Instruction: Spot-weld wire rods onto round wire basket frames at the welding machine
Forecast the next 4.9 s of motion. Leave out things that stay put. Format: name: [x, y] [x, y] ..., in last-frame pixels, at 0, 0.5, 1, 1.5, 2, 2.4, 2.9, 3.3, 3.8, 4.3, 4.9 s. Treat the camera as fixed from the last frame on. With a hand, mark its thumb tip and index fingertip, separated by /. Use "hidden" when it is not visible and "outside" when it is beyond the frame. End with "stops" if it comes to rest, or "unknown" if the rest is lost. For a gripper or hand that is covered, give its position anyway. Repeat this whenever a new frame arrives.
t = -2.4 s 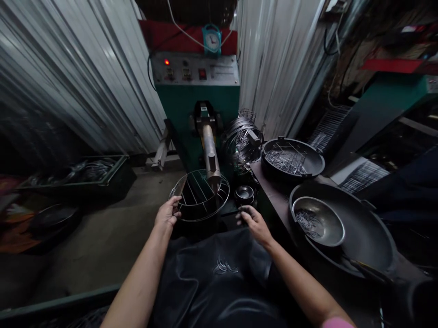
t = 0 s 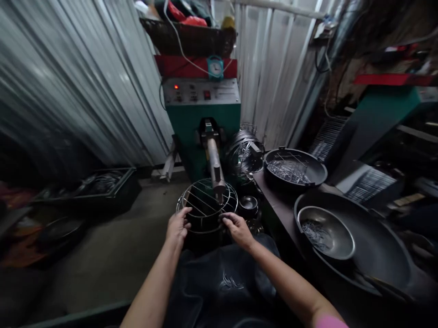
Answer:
left hand: [192, 207]/[183, 213] [193, 206]/[186, 208] [196, 202]/[188, 206] [197, 200]/[188, 206] [197, 199]/[189, 206] [181, 206]/[185, 211] [167, 261]/[173, 251] [171, 264]/[177, 253] [173, 274]/[180, 257] [182, 301]/[178, 285] outside
right hand: [224, 219]/[220, 218] [222, 221]/[218, 223] [223, 213]/[222, 212] [222, 209]/[221, 210] [222, 209]/[221, 209] [234, 229]/[231, 226] [232, 291]/[231, 288] [246, 293]/[244, 296] [254, 303]/[253, 303] [264, 311]/[259, 313] [253, 301]/[248, 301]

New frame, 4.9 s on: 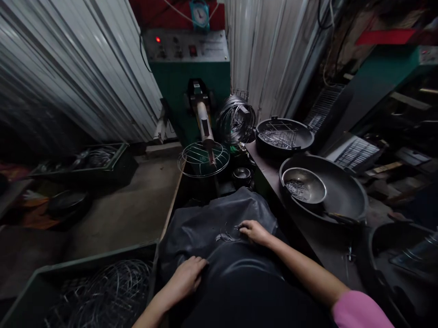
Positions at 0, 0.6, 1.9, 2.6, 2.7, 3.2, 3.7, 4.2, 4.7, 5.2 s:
round wire basket frame: [203, 159] [203, 159] [205, 162] [204, 160] [204, 160] [203, 161] [203, 166] [200, 168] [201, 164] [202, 165]
left hand: [197, 278]/[207, 267] [183, 186]/[180, 184] [191, 160]/[185, 164] [191, 158]/[184, 163] [192, 158]/[184, 164] [190, 161]/[183, 168] [178, 159]/[179, 165] [183, 165]/[176, 169] [187, 163]/[180, 169] [188, 165]/[182, 169]
right hand: [241, 230]/[237, 232] [249, 202]/[248, 203] [216, 173]/[214, 173] [216, 167]/[214, 168] [216, 166]/[215, 167] [216, 165]/[215, 166] [245, 186]/[242, 188] [243, 189]/[246, 191] [215, 170]/[214, 171] [215, 174]/[214, 175]

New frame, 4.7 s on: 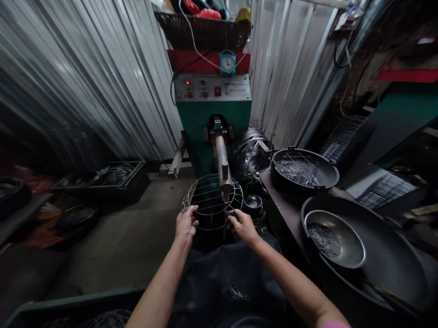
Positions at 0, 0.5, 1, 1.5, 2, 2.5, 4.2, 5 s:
right hand: [228, 217]/[227, 217] [228, 221]/[227, 222] [231, 213]/[230, 214] [231, 208]/[230, 209] [263, 246]/[258, 242] [264, 255]/[260, 249] [229, 216]/[228, 215] [231, 211]/[229, 210]

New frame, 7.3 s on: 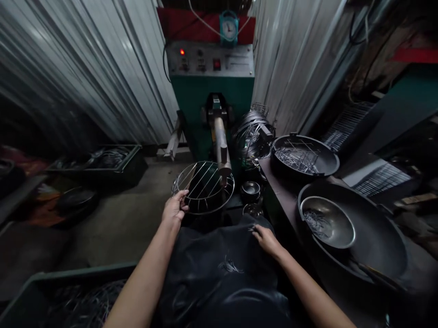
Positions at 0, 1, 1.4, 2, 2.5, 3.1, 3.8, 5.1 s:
round wire basket frame: [203, 188] [208, 186] [209, 184] [209, 181] [210, 184] [212, 182] [212, 181] [218, 185]
left hand: [189, 191]/[179, 197] [195, 187]/[184, 192] [196, 187]/[186, 192] [197, 183]/[188, 189] [197, 184]/[188, 190] [199, 185]/[191, 188] [200, 184]/[192, 188] [210, 182]/[209, 173]
right hand: [254, 233]/[251, 232] [227, 201]/[225, 201] [227, 198]/[226, 198] [226, 193]/[226, 193] [237, 194]/[235, 190] [226, 199]/[224, 198] [227, 195]/[225, 194] [264, 210]/[261, 209]

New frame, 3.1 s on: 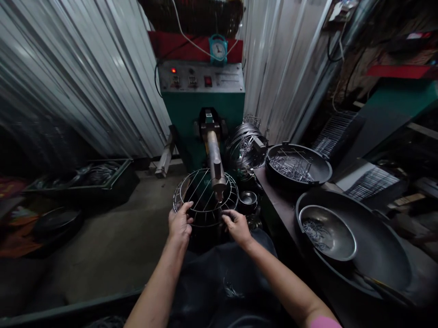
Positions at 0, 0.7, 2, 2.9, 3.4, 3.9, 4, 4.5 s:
round wire basket frame: [206, 198] [206, 196] [213, 199] [212, 203] [216, 220] stops
left hand: [192, 202]/[184, 205] [193, 201]/[185, 205] [204, 197]/[203, 188] [203, 206]/[197, 203] [211, 222]/[206, 220] unknown
right hand: [222, 216]/[219, 214] [222, 212]/[220, 210] [262, 224]/[259, 222] [236, 204]/[236, 204] [237, 226]/[235, 226] [235, 221]/[233, 222] [235, 221]/[233, 222] [230, 210]/[228, 211]

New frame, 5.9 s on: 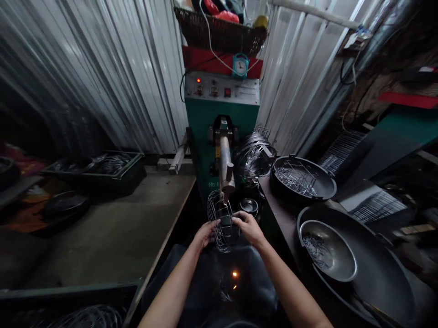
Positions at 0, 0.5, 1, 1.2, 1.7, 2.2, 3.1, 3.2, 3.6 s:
left hand: [220, 218]/[219, 223] [220, 217]/[220, 223] [219, 216]/[217, 221] [218, 215]/[219, 221] [214, 227]/[210, 217] [219, 233]/[217, 217] stops
right hand: [231, 217]/[231, 218] [233, 223]/[233, 224] [235, 220]/[235, 222] [233, 217]/[232, 219] [237, 231]/[235, 228] [238, 226]/[236, 227] [233, 219]/[232, 218] [232, 219]/[232, 218] [232, 220]/[232, 222]

